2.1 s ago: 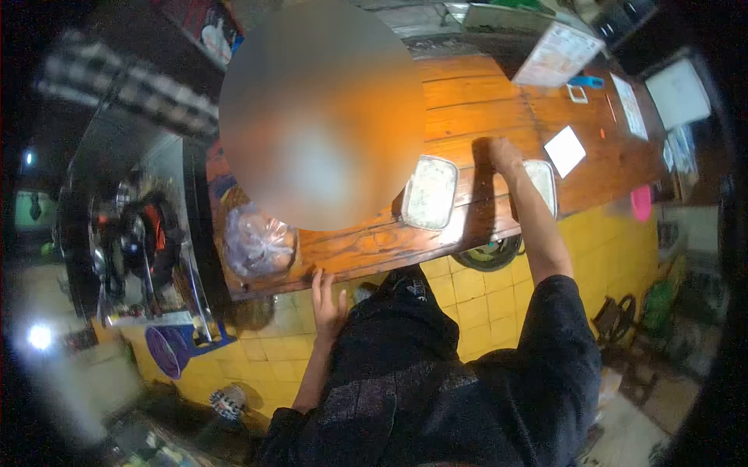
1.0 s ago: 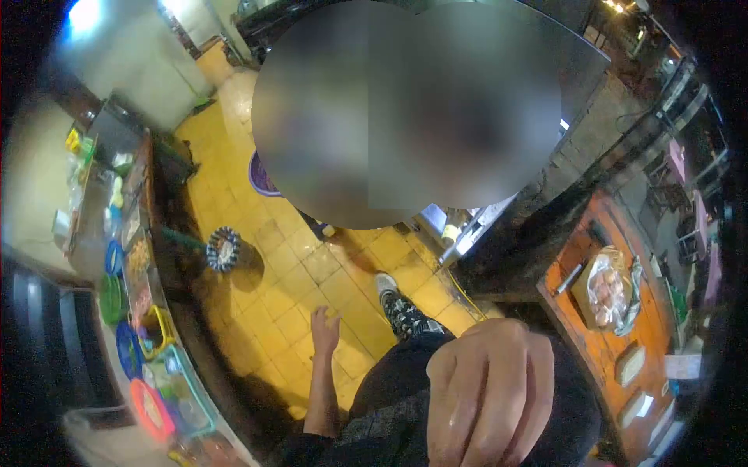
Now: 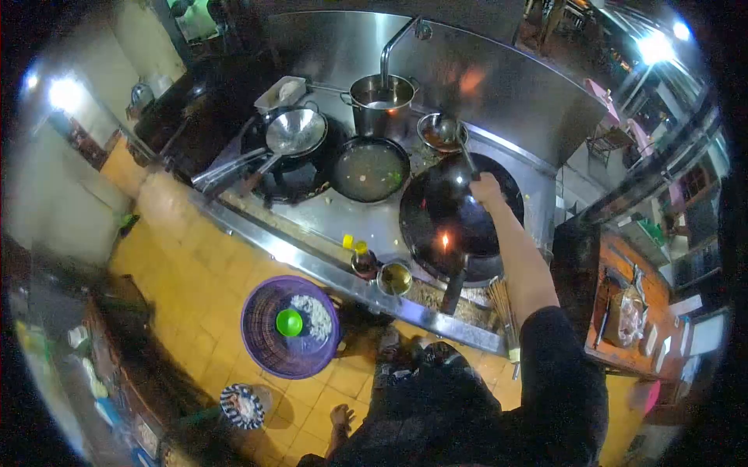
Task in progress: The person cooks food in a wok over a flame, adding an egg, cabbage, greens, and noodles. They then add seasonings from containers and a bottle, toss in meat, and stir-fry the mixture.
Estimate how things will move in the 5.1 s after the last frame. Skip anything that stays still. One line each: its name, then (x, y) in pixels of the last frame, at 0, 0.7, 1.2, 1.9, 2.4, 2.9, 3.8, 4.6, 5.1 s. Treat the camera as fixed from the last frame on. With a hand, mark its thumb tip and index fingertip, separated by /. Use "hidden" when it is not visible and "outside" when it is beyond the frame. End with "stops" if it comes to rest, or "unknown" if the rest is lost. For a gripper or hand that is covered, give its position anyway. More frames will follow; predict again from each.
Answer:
long-handled metal ladle: (463, 149) (487, 182) (499, 270) (488, 261) (480, 255) stops
small metal spoon: hidden hidden hidden hidden hidden hidden outside outside (345, 463)
left hand: (342, 404)/(343, 403) (342, 372)/(348, 369) (349, 380)/(350, 379) (340, 394)/(339, 391) (403, 445)/(403, 446) outside outside outside outside
right hand: (472, 184)/(475, 185) (504, 254)/(504, 247) (504, 304)/(511, 291) (494, 289)/(500, 275) (452, 341)/(456, 331) (446, 370)/(445, 360) outside outside (373, 465)/(365, 458)

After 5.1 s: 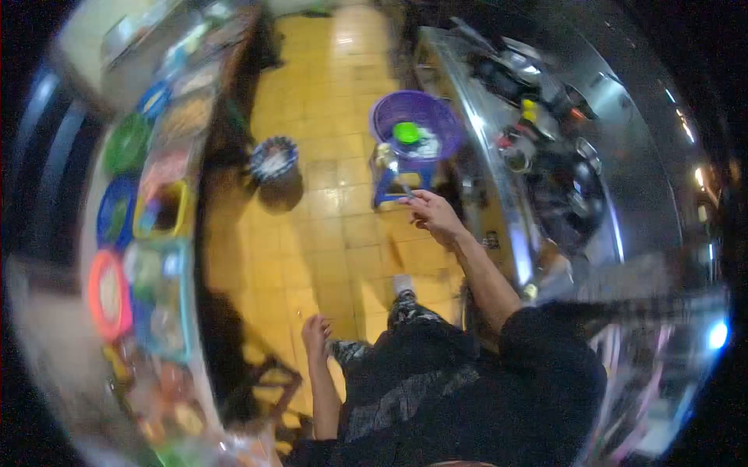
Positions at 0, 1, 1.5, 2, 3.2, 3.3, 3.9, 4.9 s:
small metal spoon: (396, 175) (248, 312) (206, 355) (187, 420) hidden hidden hidden hidden
handful of pink meat pieces: hidden hidden hidden hidden (255, 138) (306, 144) (565, 200) (564, 205)
left hand: (319, 317)/(319, 316) (338, 292)/(337, 293) (212, 347)/(217, 341) (180, 424)/(184, 418) (249, 285)/(249, 283) (243, 272)/(245, 271) (362, 182)/(358, 184) (514, 136)/(503, 121)
right hand: (411, 202)/(405, 198) (558, 172)/(562, 171) (221, 337)/(222, 339) (179, 186)/(177, 188) (239, 122)/(240, 122) (294, 126)/(294, 125) (578, 190)/(579, 186) (556, 220)/(552, 222)

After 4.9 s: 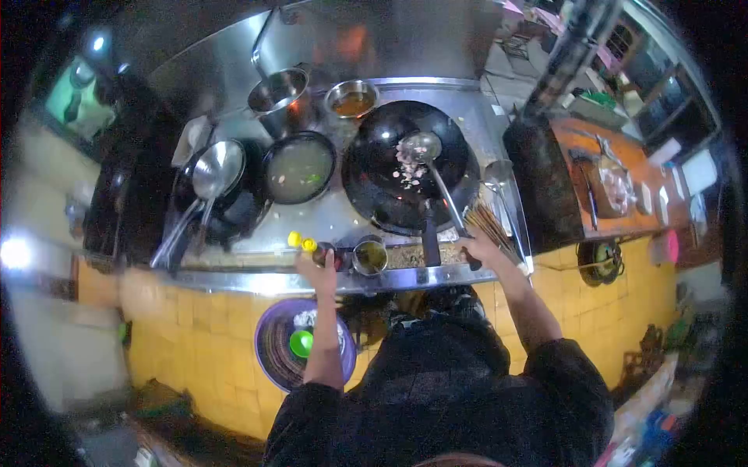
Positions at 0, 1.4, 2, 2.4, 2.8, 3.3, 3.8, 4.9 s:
metal mug: (370, 257) (371, 256) (407, 332) (442, 389) (444, 374) (446, 369) (408, 441) (337, 461)
egg: hidden (612, 191) (554, 267) (453, 256) (451, 299) (443, 369) (404, 430) hidden
left hand: (331, 252)/(305, 255) (369, 280)/(368, 272) (416, 352)/(405, 344) (449, 404)/(446, 399) (450, 386)/(447, 381) (454, 372)/(440, 367) (411, 443)/(398, 438) outside/(343, 466)
right hand: (460, 237)/(457, 235) (611, 195)/(613, 188) (560, 261)/(554, 258) (450, 258)/(448, 254) (451, 259)/(448, 253) (445, 372)/(433, 366) (404, 433)/(398, 428) outside

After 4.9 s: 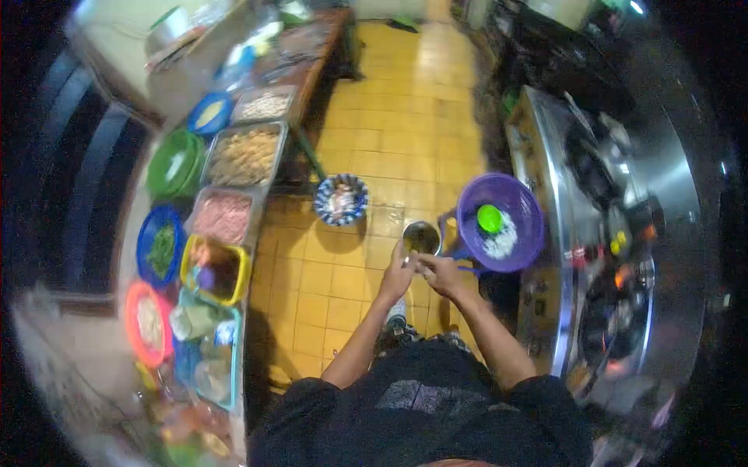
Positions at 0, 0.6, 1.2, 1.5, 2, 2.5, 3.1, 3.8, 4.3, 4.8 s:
metal mug: (421, 239) (572, 320) (596, 352) (605, 350) (622, 349) (618, 311) (642, 311) (663, 305) (642, 301) (632, 297)
left hand: (415, 256)/(404, 243) (564, 313)/(571, 302) (595, 340)/(601, 336) (604, 338)/(611, 335) (623, 338)/(628, 334) (617, 307)/(614, 306) (647, 300)/(649, 296) (662, 303)/(666, 302) (644, 297)/(648, 291) (634, 287)/(634, 280)
right hand: (421, 270)/(419, 255) (573, 340)/(569, 334) (588, 364)/(584, 359) (599, 363)/(598, 358) (616, 360)/(614, 355) (607, 364)/(614, 364) (597, 377)/(600, 377) (593, 362)/(593, 364) (605, 363)/(603, 363) (599, 370)/(597, 371)

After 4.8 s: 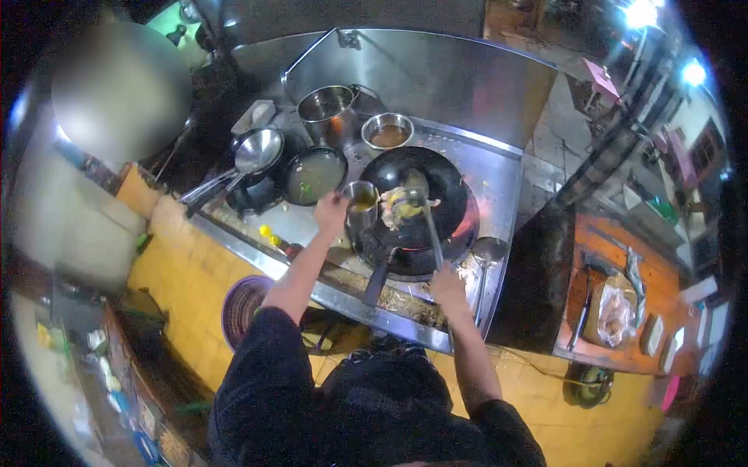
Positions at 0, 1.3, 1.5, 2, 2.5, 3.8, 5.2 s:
long-handled metal ladle: (430, 228) hidden hidden hidden hidden hidden (409, 267)
metal mug: (360, 202) hidden hidden hidden hidden hidden (303, 277)
handful of leafy greens: hidden hidden hidden outside outside outside (353, 215)
handful of shredded cabbage: hidden hidden hidden outside outside outside (313, 194)
left hand: (344, 200)/(338, 196) outside outside outside outside outside (351, 178)/(348, 170)
right hand: (435, 278)/(441, 274) outside outside outside outside outside (449, 209)/(467, 186)

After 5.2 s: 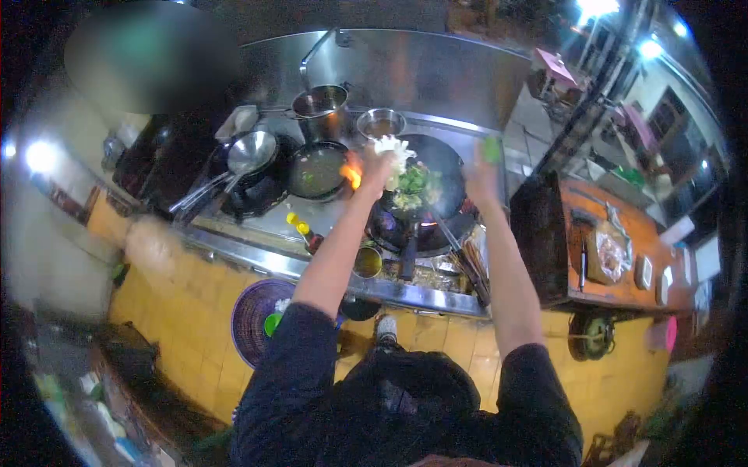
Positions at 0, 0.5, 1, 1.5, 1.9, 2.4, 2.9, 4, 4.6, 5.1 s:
long-handled metal ladle: (445, 231) (441, 207) (432, 215) (437, 219) (439, 223) (450, 222) (435, 225) (447, 234) (459, 218) (436, 242)
black wok with handle: (418, 182) (418, 182) (418, 182) (417, 180) (416, 195) (423, 197) (418, 183) (420, 196) (418, 184) (416, 186)
handful of shredded cabbage: (393, 152) (402, 155) (417, 163) stops
left hand: (388, 154)/(376, 151) (401, 173)/(401, 163) (384, 269)/(383, 250) (425, 259)/(425, 268) (423, 267)/(424, 269) (443, 299)/(441, 307) (426, 261)/(422, 264) (423, 260)/(424, 267) (424, 268)/(422, 266) (409, 376)/(398, 376)
right hand: (474, 175)/(486, 154) (458, 261)/(462, 246) (452, 256)/(455, 241) (475, 252)/(472, 243) (488, 266)/(486, 255) (487, 272)/(488, 251) (460, 257)/(461, 248) (488, 274)/(487, 253) (482, 257)/(481, 245) (425, 338)/(420, 324)

